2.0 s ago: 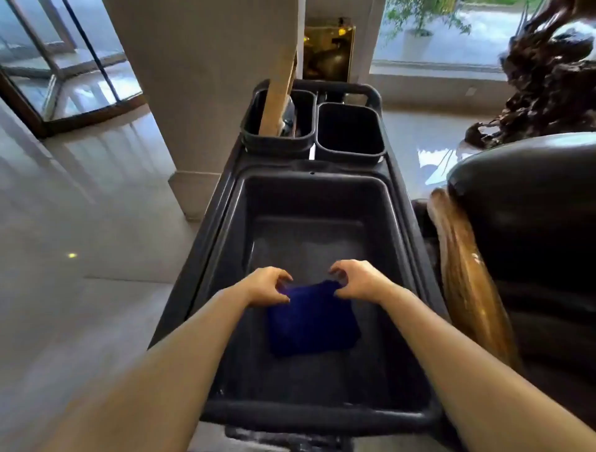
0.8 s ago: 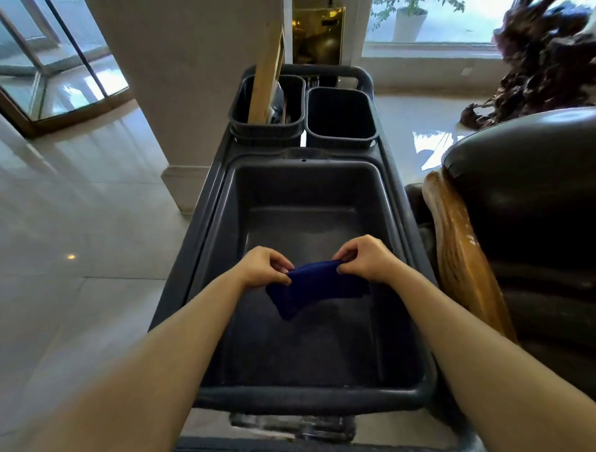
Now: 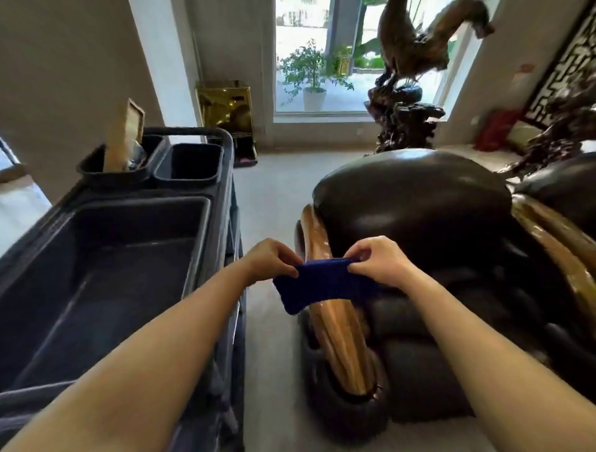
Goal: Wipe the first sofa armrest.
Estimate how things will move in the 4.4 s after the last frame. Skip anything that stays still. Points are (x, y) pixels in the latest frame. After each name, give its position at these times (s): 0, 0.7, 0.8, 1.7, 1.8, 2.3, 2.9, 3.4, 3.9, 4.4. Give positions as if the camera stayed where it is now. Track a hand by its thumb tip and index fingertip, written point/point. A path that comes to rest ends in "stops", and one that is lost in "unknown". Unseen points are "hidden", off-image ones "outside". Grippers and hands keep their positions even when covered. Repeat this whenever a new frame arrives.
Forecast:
blue towel: (324, 282) (353, 272) (347, 270) (329, 259) (327, 254) (319, 239) (319, 238) (321, 251) (342, 235) (456, 192)
left hand: (292, 273)/(301, 265) (332, 269)/(337, 267) (328, 269)/(333, 266) (323, 256)/(312, 247) (321, 252)/(311, 242) (314, 236)/(306, 228) (316, 245)/(311, 231) (315, 253)/(316, 248) (334, 235)/(336, 230) (434, 189)/(442, 185)
right hand: (348, 269)/(342, 262) (361, 267)/(362, 261) (355, 267)/(355, 260) (329, 254)/(340, 244) (327, 250)/(338, 239) (320, 232)/(324, 222) (322, 243)/(319, 229) (324, 250)/(320, 246) (347, 234)/(342, 231) (461, 194)/(453, 186)

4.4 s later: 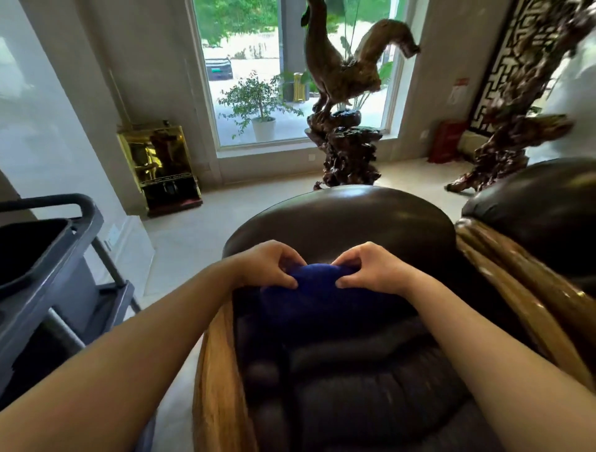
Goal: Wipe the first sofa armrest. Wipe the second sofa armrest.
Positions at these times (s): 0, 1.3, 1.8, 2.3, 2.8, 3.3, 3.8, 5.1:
blue towel: (319, 294) outside outside (554, 274) (519, 287) (511, 281) (496, 268) (482, 260)
left hand: (296, 284)/(311, 273) outside outside (543, 276)/(541, 265) (503, 285)/(482, 279) (505, 277)/(487, 268) (486, 264)/(476, 252) (474, 256)/(472, 250)
right hand: (337, 287)/(327, 274) outside outside (561, 273)/(561, 264) (526, 277)/(530, 267) (510, 275)/(509, 262) (494, 260)/(492, 250) (485, 257)/(478, 251)

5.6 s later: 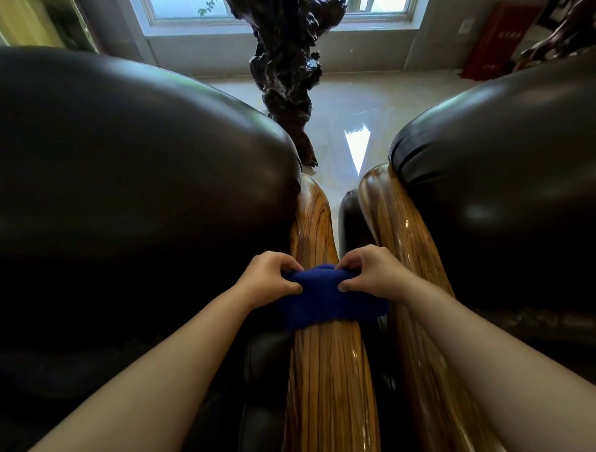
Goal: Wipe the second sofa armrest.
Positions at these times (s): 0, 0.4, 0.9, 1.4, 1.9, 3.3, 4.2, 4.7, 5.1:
blue towel: (324, 295) (345, 276) outside outside outside (470, 374) (435, 272) (421, 243) (422, 249)
left hand: (302, 286)/(308, 270) (309, 265)/(317, 244) (538, 260)/(530, 203) outside outside (454, 349)/(428, 314) (423, 251)/(404, 225) (413, 221)/(394, 197) (411, 245)/(407, 226)
right hand: (337, 287)/(331, 269) (363, 262)/(353, 244) outside outside outside (476, 348)/(484, 312) (438, 253)/(450, 228) (428, 224)/(438, 206) (439, 253)/(433, 229)

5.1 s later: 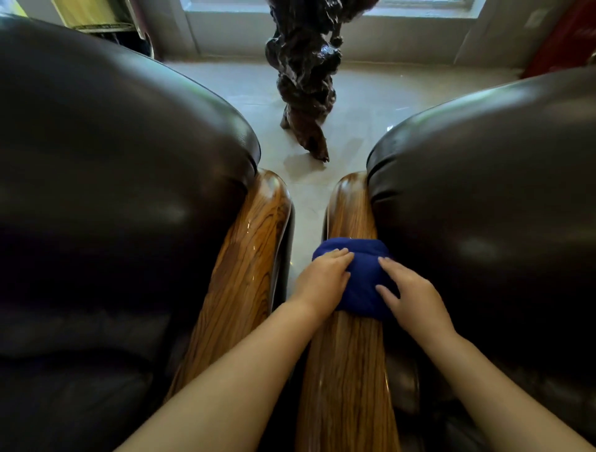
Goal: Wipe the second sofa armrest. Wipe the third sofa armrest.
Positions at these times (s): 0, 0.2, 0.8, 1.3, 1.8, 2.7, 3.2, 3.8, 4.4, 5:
blue towel: (360, 277) (358, 276) (365, 325) (418, 346) hidden hidden hidden hidden outside outside
left hand: (347, 271)/(352, 248) (343, 272)/(349, 247) (349, 303)/(352, 296) (381, 305)/(381, 292) unknown
right hand: (378, 286)/(380, 256) (374, 280)/(376, 253) (380, 321)/(377, 314) (439, 319)/(444, 311) unknown

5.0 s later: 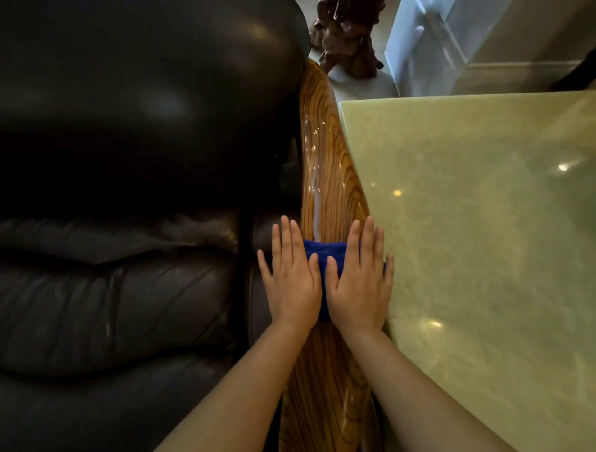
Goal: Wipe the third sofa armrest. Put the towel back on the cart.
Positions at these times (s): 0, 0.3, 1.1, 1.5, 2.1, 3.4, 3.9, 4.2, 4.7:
blue towel: (324, 277) (324, 241) (324, 166) (323, 137) (323, 133) (346, 90) hidden hidden hidden
left hand: (309, 251)/(288, 222) (312, 216)/(294, 186) (313, 143)/(295, 120) (311, 118)/(294, 90) (310, 125)/(311, 102) (324, 82)/(328, 62) unknown
right hand: (332, 256)/(359, 224) (333, 219)/(361, 191) (331, 142)/(355, 116) (334, 116)/(353, 92) (338, 137)/(337, 108) (364, 69)/(357, 53) unknown

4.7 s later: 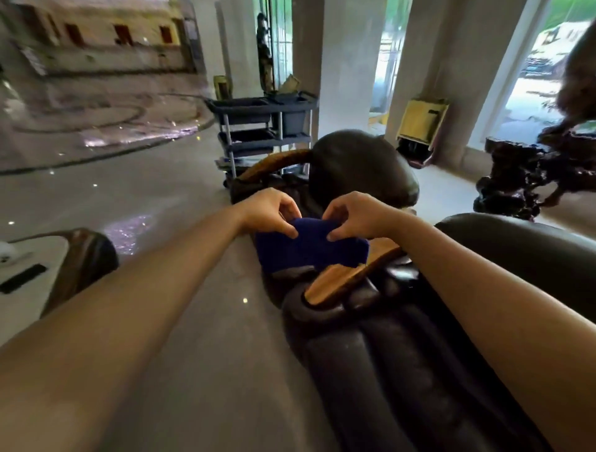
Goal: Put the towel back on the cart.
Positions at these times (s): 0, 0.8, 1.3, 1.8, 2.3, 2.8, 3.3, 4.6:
blue towel: (311, 245) (230, 168) (198, 140) (186, 115) (184, 96) (186, 85) (205, 82) (233, 117)
left hand: (297, 236)/(302, 223) (219, 162)/(222, 155) (190, 134)/(193, 130) (180, 110)/(182, 106) (179, 92)/(180, 89) (182, 81)/(184, 79) (203, 79)/(204, 76) (233, 115)/(236, 115)
right hand: (328, 239)/(323, 226) (237, 162)/(232, 158) (204, 134)/(202, 132) (192, 111)/(189, 108) (189, 93)/(187, 91) (190, 83)/(189, 81) (208, 79)/(207, 78) (234, 116)/(237, 117)

